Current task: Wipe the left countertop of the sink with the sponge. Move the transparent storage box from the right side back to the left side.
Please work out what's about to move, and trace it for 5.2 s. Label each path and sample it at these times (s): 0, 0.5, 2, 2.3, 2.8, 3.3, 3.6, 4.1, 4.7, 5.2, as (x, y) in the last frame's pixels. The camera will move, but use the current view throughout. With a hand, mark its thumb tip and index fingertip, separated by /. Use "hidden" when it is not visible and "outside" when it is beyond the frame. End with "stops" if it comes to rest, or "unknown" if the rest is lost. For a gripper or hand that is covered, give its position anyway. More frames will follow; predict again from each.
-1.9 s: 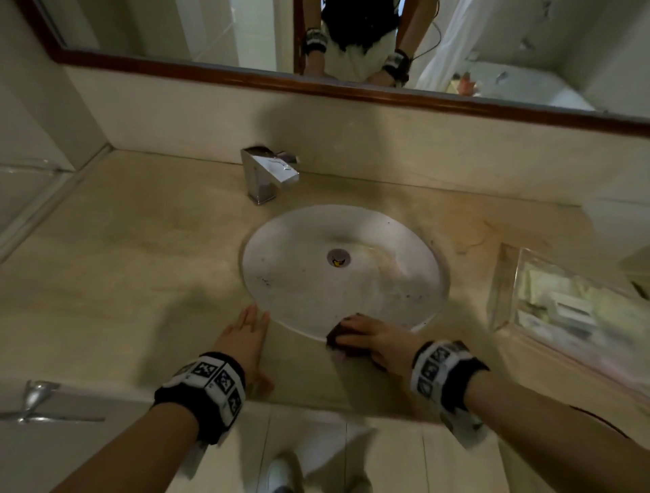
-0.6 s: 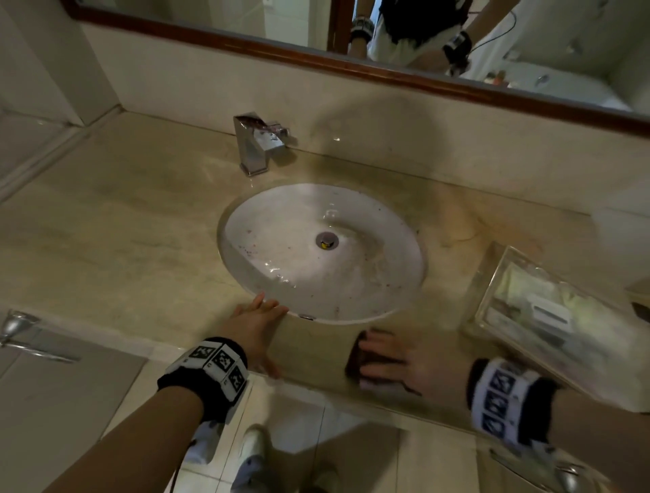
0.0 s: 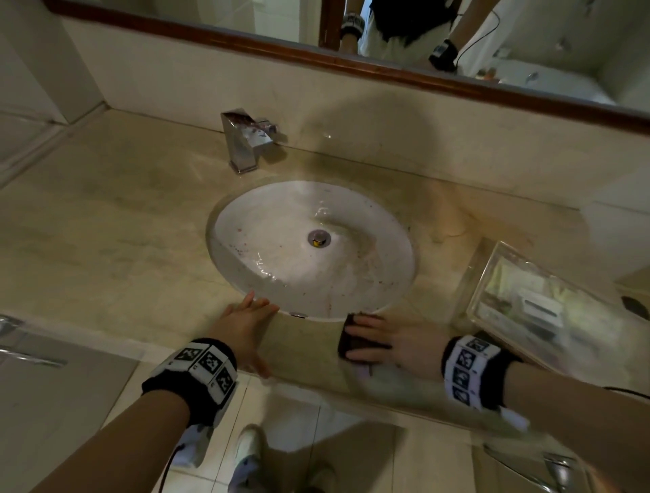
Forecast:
black sponge: (360, 338) (431, 341) (325, 342) (321, 343) (337, 349) stops
transparent storage box: (554, 315) (554, 315) (554, 315) (554, 315) (554, 315) (547, 324) (536, 324) (483, 292) (253, 242) (177, 210)
left hand: (270, 376)/(276, 304) (272, 379)/(281, 309) (252, 362)/(279, 309) (276, 319)/(289, 298) (456, 298)/(457, 253) (525, 311)/(519, 249) (524, 317)/(509, 260) (476, 284)/(457, 228) (168, 244)/(154, 185) (75, 196)/(64, 159)
right hand: (376, 358)/(353, 354) (435, 358)/(413, 326) (341, 384)/(316, 369) (328, 363)/(310, 337) (575, 334)/(599, 296) (605, 360)/(637, 331) (595, 359)/(633, 334) (550, 317)/(576, 287) (264, 255)/(292, 210) (163, 186)/(185, 155)

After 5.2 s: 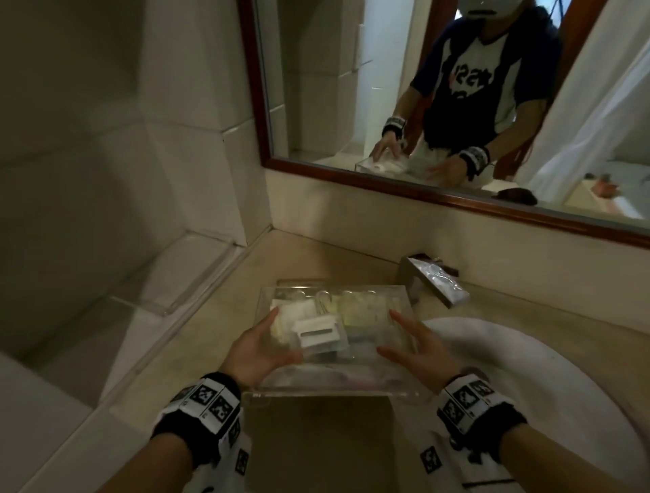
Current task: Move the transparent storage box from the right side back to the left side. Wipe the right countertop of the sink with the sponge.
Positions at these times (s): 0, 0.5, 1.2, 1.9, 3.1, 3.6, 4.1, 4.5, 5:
transparent storage box: (335, 340) (310, 337) (311, 343) (287, 309) stops
left hand: (297, 358)/(282, 311) (275, 335)/(260, 295) (269, 331)/(256, 288) (484, 455)/(492, 419) outside outside outside outside outside
right hand: (377, 350)/(388, 310) (340, 336)/(352, 304) (346, 342)/(351, 313) outside/(577, 481) outside outside outside outside outside

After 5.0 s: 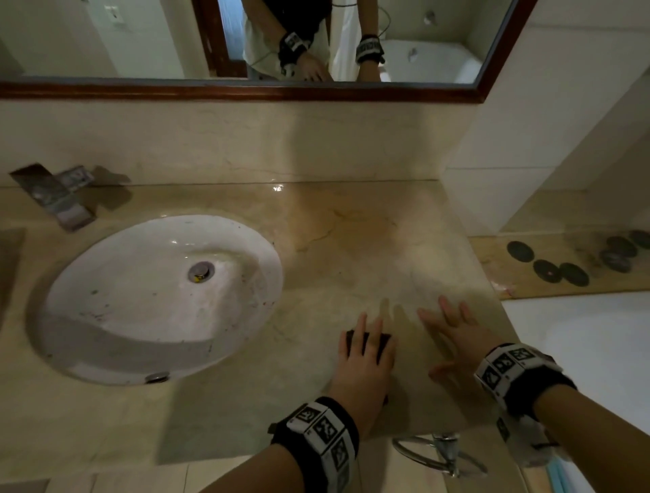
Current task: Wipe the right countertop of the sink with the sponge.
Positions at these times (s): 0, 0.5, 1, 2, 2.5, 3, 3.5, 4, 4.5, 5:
black sponge: (368, 352) (356, 385) (281, 323) (310, 299) (297, 241) (335, 250) (277, 210) (314, 213) (256, 193) (319, 185)
left hand: (383, 415)/(382, 354) (362, 427)/(389, 383) (281, 350)/(301, 319) (317, 317)/(327, 283) (303, 254)/(312, 232) (349, 273)/(352, 242) (281, 219)/(285, 206) (331, 229)/(326, 203) (262, 204)/(263, 186) (333, 198)/(333, 179)
right hand: (429, 372)/(420, 307) (429, 372)/(419, 306) (429, 373)/(420, 307) (429, 373)/(419, 308) (403, 273)/(404, 273) (372, 251)/(370, 212) (380, 246)/(369, 202) (387, 244)/(365, 199) (384, 236)/(366, 197) (385, 242)/(365, 197)

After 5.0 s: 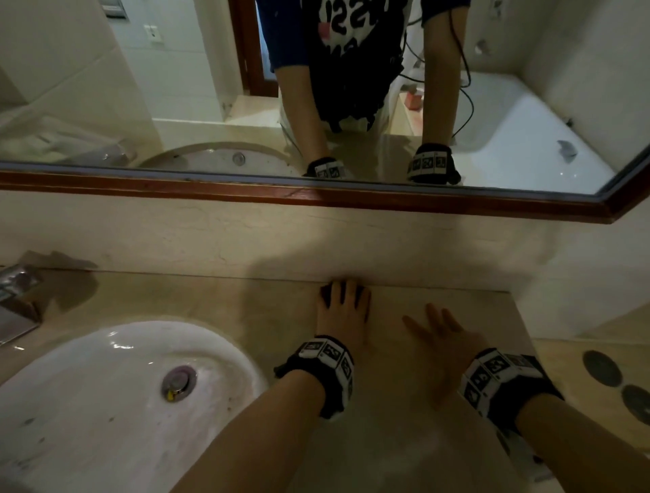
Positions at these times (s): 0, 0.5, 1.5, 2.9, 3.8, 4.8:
black sponge: (342, 299) (236, 297) (144, 299) (440, 305) (255, 382) (276, 396)
left hand: (360, 316)/(362, 284) (256, 307)/(251, 279) (160, 306)/(158, 297) (284, 382)/(297, 316) (239, 328)/(260, 295) (214, 347)/(262, 315)
right hand: (433, 404)/(405, 315) (432, 407)/(403, 314) (425, 388)/(401, 310) (425, 311)/(428, 279) (261, 386)/(263, 358) (273, 409)/(276, 389)

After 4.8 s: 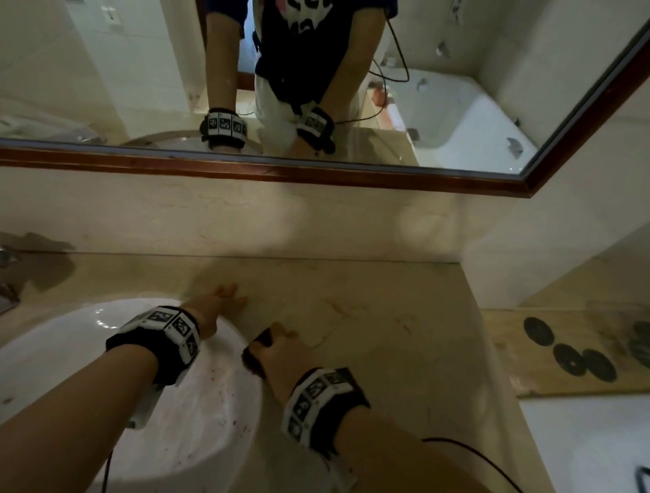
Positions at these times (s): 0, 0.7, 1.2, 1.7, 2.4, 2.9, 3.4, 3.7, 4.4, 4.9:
black sponge: (261, 354) (461, 278) (450, 299) (350, 381) (370, 364) (434, 318) (418, 332) (354, 379) (403, 430) (445, 448)
left hand: (202, 314)/(245, 287) (278, 344)/(278, 291) (277, 345)/(277, 290) (236, 369)/(268, 334) (235, 391)/(277, 346) (257, 371)/(290, 335) (265, 372)/(293, 338) (264, 396)/(286, 356) outside outside
right hand: (258, 363)/(260, 349) (447, 279)/(441, 269) (438, 294)/(443, 275) (350, 397)/(340, 357) (348, 364)/(347, 357) (415, 316)/(422, 321) (416, 350)/(397, 312) (368, 400)/(342, 357) (377, 443)/(364, 421) (440, 450)/(445, 421)

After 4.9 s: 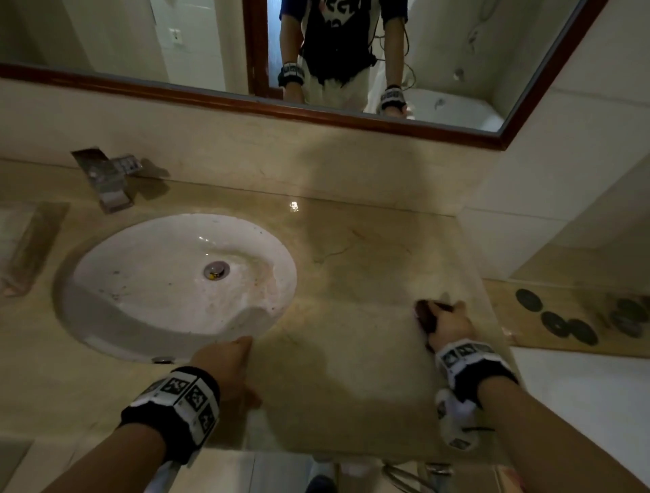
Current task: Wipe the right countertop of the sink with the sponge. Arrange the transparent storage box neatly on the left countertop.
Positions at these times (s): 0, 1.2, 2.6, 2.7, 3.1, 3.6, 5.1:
black sponge: (431, 320) (509, 418) (198, 408) (196, 430) (225, 331) (87, 426) hidden
transparent storage box: (20, 247) (20, 247) (20, 247) (20, 247) (20, 247) (20, 247) outside
left hand: (266, 400)/(255, 340) (243, 434)/(238, 338) unknown
right hand: (427, 316)/(432, 306) (491, 409)/(497, 389) (183, 407)/(206, 381) (176, 445)/(199, 409) (239, 356)/(214, 329) (117, 465)/(111, 440) outside/(10, 201)

